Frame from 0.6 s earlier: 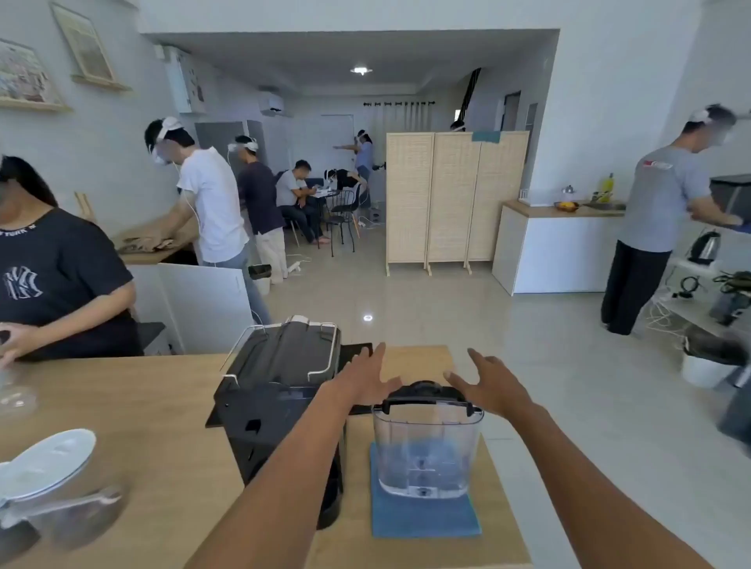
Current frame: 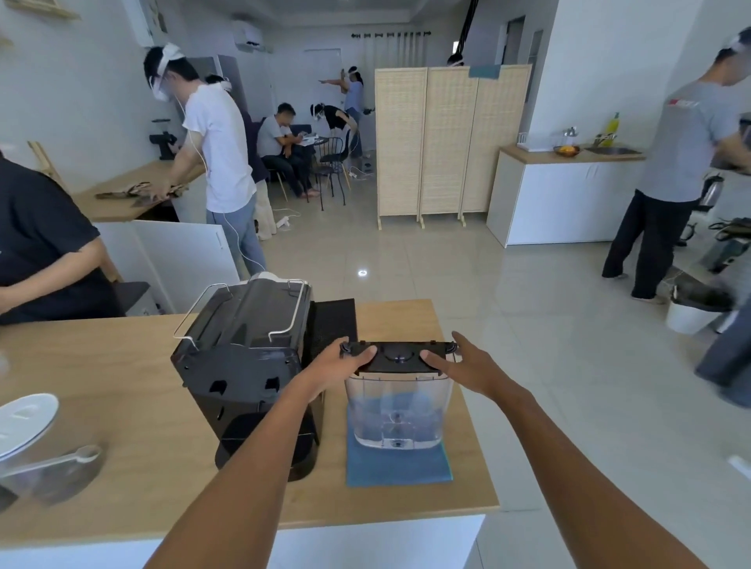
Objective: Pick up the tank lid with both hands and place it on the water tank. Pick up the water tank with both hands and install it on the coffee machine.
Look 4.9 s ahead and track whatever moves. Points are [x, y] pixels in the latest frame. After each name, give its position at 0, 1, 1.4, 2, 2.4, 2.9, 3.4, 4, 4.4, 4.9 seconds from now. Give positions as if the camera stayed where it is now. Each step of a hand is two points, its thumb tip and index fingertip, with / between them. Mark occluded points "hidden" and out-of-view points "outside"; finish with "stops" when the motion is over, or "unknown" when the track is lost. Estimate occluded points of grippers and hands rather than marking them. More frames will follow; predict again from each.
black tank lid: [399, 355] [398, 340] [398, 339] [398, 342] [400, 351] [401, 360] [401, 367] [374, 359] [301, 356] [215, 356]
clear plastic water tank: [398, 407] [398, 407] [398, 407] [398, 407] [398, 407] [398, 407] [400, 414] [378, 413] [311, 418] [225, 418]
left hand: [378, 345]/[350, 339] [377, 343]/[354, 315] [374, 325]/[352, 304] [365, 321]/[350, 310] [365, 342]/[354, 318] [384, 375]/[355, 329] [376, 412]/[358, 344] [346, 408]/[316, 335] [274, 410]/[228, 335] [185, 406]/[145, 341]
right hand: [425, 353]/[449, 334] [424, 346]/[444, 314] [432, 327]/[442, 312] [435, 323]/[439, 311] [437, 340]/[445, 317] [431, 375]/[448, 334] [423, 402]/[441, 343] [407, 400]/[426, 335] [343, 397]/[368, 324] [258, 396]/[282, 327]

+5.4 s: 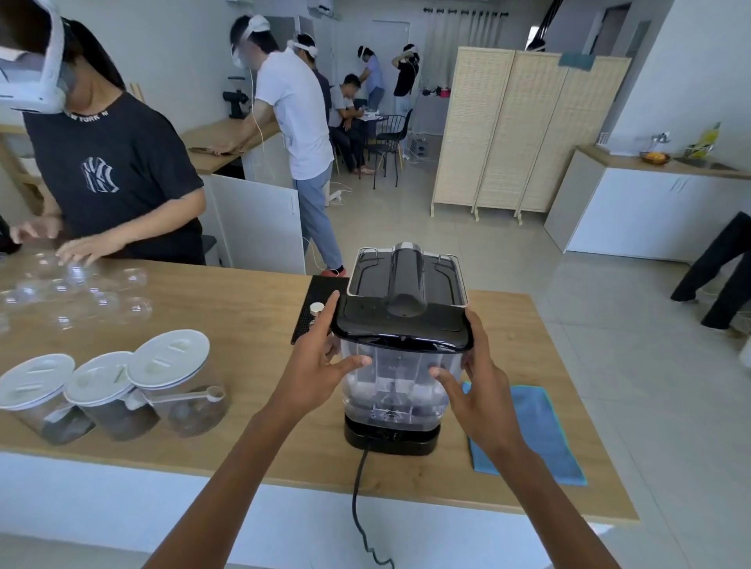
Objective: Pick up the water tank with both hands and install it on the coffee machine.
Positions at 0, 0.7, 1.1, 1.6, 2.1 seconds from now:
left hand: [368, 360]/[339, 292] [373, 372]/[341, 308] [377, 369]/[339, 309] [375, 367]/[336, 309] [369, 374]/[336, 316]
right hand: [432, 366]/[471, 309] [433, 378]/[470, 329] [435, 379]/[474, 333] [431, 378]/[469, 333] [432, 378]/[476, 336]

